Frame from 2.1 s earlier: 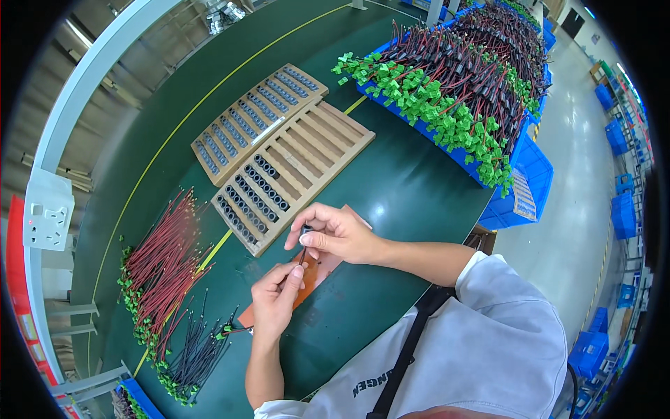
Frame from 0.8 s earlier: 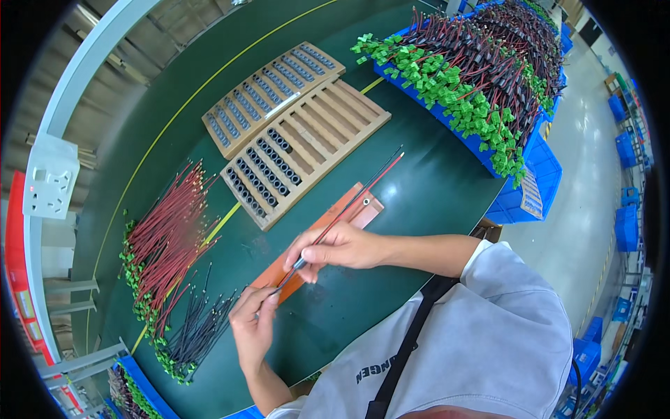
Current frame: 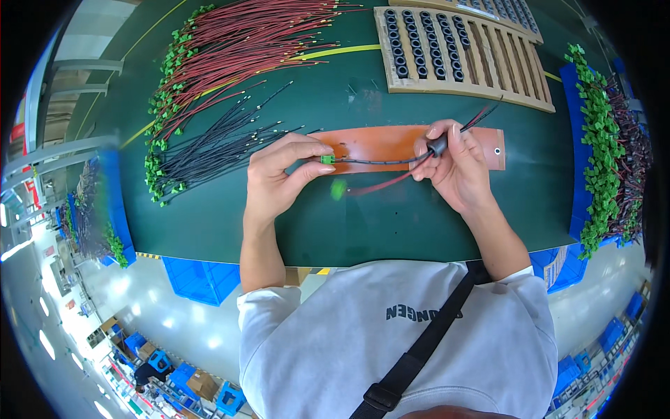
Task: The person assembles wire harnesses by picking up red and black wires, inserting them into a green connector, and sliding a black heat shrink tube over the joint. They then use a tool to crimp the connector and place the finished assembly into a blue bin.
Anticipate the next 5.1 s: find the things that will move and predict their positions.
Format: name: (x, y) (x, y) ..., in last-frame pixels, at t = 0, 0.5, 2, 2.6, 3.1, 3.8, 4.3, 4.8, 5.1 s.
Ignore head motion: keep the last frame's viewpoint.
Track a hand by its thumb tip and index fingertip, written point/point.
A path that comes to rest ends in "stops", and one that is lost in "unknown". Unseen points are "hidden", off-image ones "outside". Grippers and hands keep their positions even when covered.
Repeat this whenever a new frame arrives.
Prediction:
red and black wire pair with green connectors: (410, 162) (433, 146) (438, 143) (400, 134) (343, 127) (364, 99) (361, 98) (369, 106) (367, 104)
black cylindrical sleeve: (438, 147) (422, 148) (420, 145) (398, 149) (381, 152) (391, 146) stops
left hand: (327, 164)/(326, 147) (335, 148)/(336, 138) (345, 160)/(341, 139) (382, 177)/(412, 158) (280, 112)/(286, 86) (353, 159)/(352, 151) (355, 152)/(353, 147) (363, 161)/(360, 160) (358, 157)/(356, 154)
right hand: (457, 127)/(427, 137) (436, 138)/(413, 137) (414, 152)/(400, 133) (381, 158)/(380, 145) (383, 156)/(380, 155) (390, 129)/(389, 142) stops

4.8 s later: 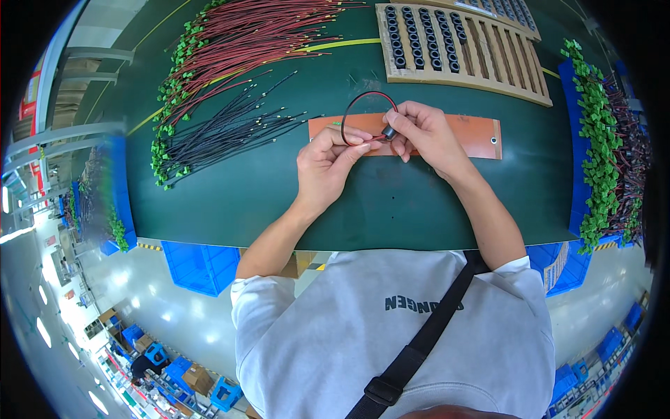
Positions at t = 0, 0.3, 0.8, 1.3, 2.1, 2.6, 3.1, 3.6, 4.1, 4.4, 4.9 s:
red and black wire pair with green connectors: (368, 93) (367, 91) (370, 98) (380, 104) (432, 131) (430, 135) (427, 139) (419, 136) stops
black cylindrical sleeve: (389, 132) (388, 132) (388, 132) (386, 129) hidden hidden (399, 138) stops
left hand: (361, 145)/(359, 144) (357, 141)/(355, 138) (371, 153)/(369, 151) (382, 141)/(381, 139) (422, 130)/(426, 135) (420, 134)/(423, 138) (422, 134)/(423, 139) (403, 103)/(413, 102) (400, 144)/(403, 128) (405, 144)/(405, 130) (398, 136)/(399, 130)
right hand: (389, 113)/(388, 127) (389, 115)/(388, 128) (387, 114)/(386, 125) (398, 115)/(390, 118) (454, 126)/(452, 114) (443, 129)/(440, 128) (440, 128)/(436, 125) (461, 126)/(468, 132) (458, 131)/(463, 132) (454, 130)/(462, 137) (451, 128)/(462, 137)

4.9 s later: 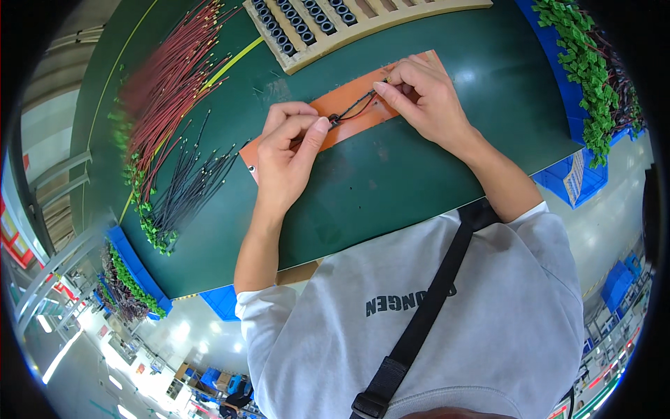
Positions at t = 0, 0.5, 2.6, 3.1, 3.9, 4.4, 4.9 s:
red and black wire pair with green connectors: (349, 111) (348, 115) (413, 77) (417, 71) (396, 85) (376, 99) (365, 107)
black cylindrical sleeve: (331, 122) (330, 124) hidden hidden hidden (343, 116) (345, 124)
left hand: (324, 125)/(324, 118) (326, 127)/(329, 114) (400, 79)/(398, 72) (409, 77)/(408, 86) (407, 79)/(404, 87) (360, 129)/(363, 96) (357, 137)/(357, 108)
right hand: (377, 87)/(395, 90) (379, 91)/(392, 91) (423, 70)/(437, 79) (413, 69)/(426, 72) (416, 66)/(425, 75) (407, 78)/(433, 68) (400, 63)/(417, 66)

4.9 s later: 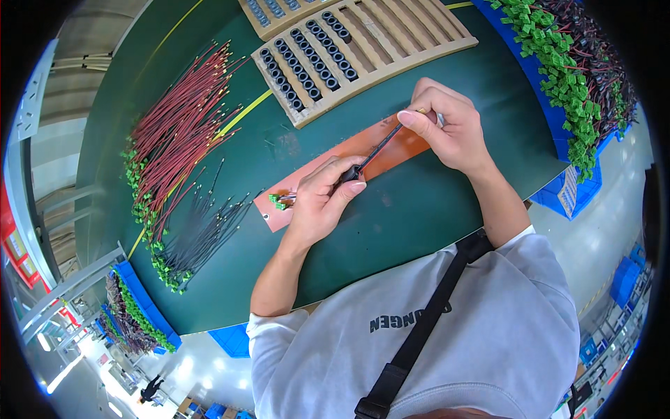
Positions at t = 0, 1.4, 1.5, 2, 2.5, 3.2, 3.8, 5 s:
red and black wire pair with green connectors: (368, 159) (363, 161) (367, 160) (353, 152) (338, 175) (339, 181) (366, 212) hidden
black cylindrical sleeve: (351, 174) (347, 172) (352, 171) (337, 165) (333, 179) (334, 196) (350, 221) hidden
left hand: (362, 185)/(361, 159) (354, 176)/(359, 163) (354, 174)/(359, 160) (342, 173)/(346, 158) (338, 187)/(334, 180) (341, 203)/(328, 193) (344, 221)/(335, 216) (371, 193)/(373, 185)
right hand: (398, 119)/(413, 118) (397, 118)/(413, 126) (396, 118)/(414, 127) (389, 126)/(403, 129) (383, 179)/(370, 173) (368, 190)/(356, 189) (385, 215)/(383, 206) unknown

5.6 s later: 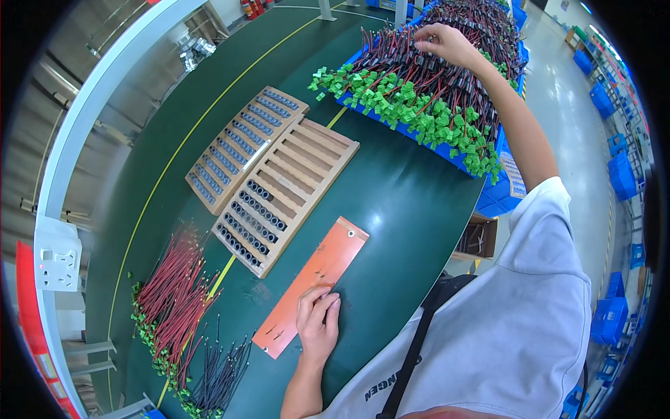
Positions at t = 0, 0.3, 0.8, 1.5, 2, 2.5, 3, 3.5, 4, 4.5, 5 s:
red and black wire pair with green connectors: hidden hidden hidden hidden (183, 364) (157, 399) (315, 278) (297, 277) (297, 281) (300, 283) (305, 288)
black cylindrical sleeve: (268, 197) (268, 197) (270, 188) (272, 177) (276, 171) (286, 163) (321, 233) (300, 235) (300, 235) (295, 256) (296, 284)
left hand: (338, 300)/(335, 297) (344, 298)/(341, 293) (303, 347)/(300, 340) (190, 358)/(187, 353) (167, 370)/(163, 364) (137, 395)/(132, 389) (316, 290)/(318, 290) (296, 285)/(305, 281) (297, 289)/(307, 285) (301, 289)/(312, 284) (306, 288)/(314, 282)
right hand: (422, 45)/(420, 35) (419, 52)/(418, 39) (274, 181)/(279, 169) (276, 166)/(281, 161) (276, 168)/(279, 163) (289, 145)/(285, 145) (321, 183)/(323, 208) (310, 215)/(298, 210) (311, 215)/(303, 212) (306, 253)/(289, 235) (304, 264)/(290, 267)

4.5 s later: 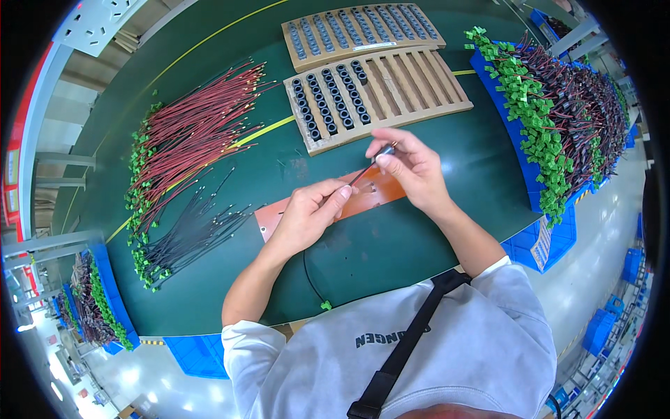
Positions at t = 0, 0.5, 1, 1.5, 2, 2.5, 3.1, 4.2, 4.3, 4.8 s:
red and black wire pair with green connectors: (351, 183) (353, 191) (370, 179) (354, 185) (346, 187) (348, 185) (351, 188) (349, 185) (351, 186) (355, 190)
black cylindrical sleeve: (385, 152) (365, 179) (345, 200) (326, 200) (320, 202) (321, 203) (321, 201) (324, 201) (323, 204) (328, 205)
left hand: (346, 190)/(355, 193) (354, 192)/(360, 192) (333, 217)/(338, 211) (287, 231)/(289, 215) (276, 216)/(274, 206) (273, 217)/(275, 207) (281, 214)/(281, 206) (292, 227)/(280, 210) stops
right hand: (380, 158)/(374, 131) (374, 167)/(353, 161) (352, 190)/(334, 190) (332, 195)/(314, 194) (326, 195)/(311, 192) (325, 195)/(310, 191) (324, 198)/(312, 190) (327, 196)/(321, 194) (326, 198)/(321, 198) (320, 208)/(315, 207)

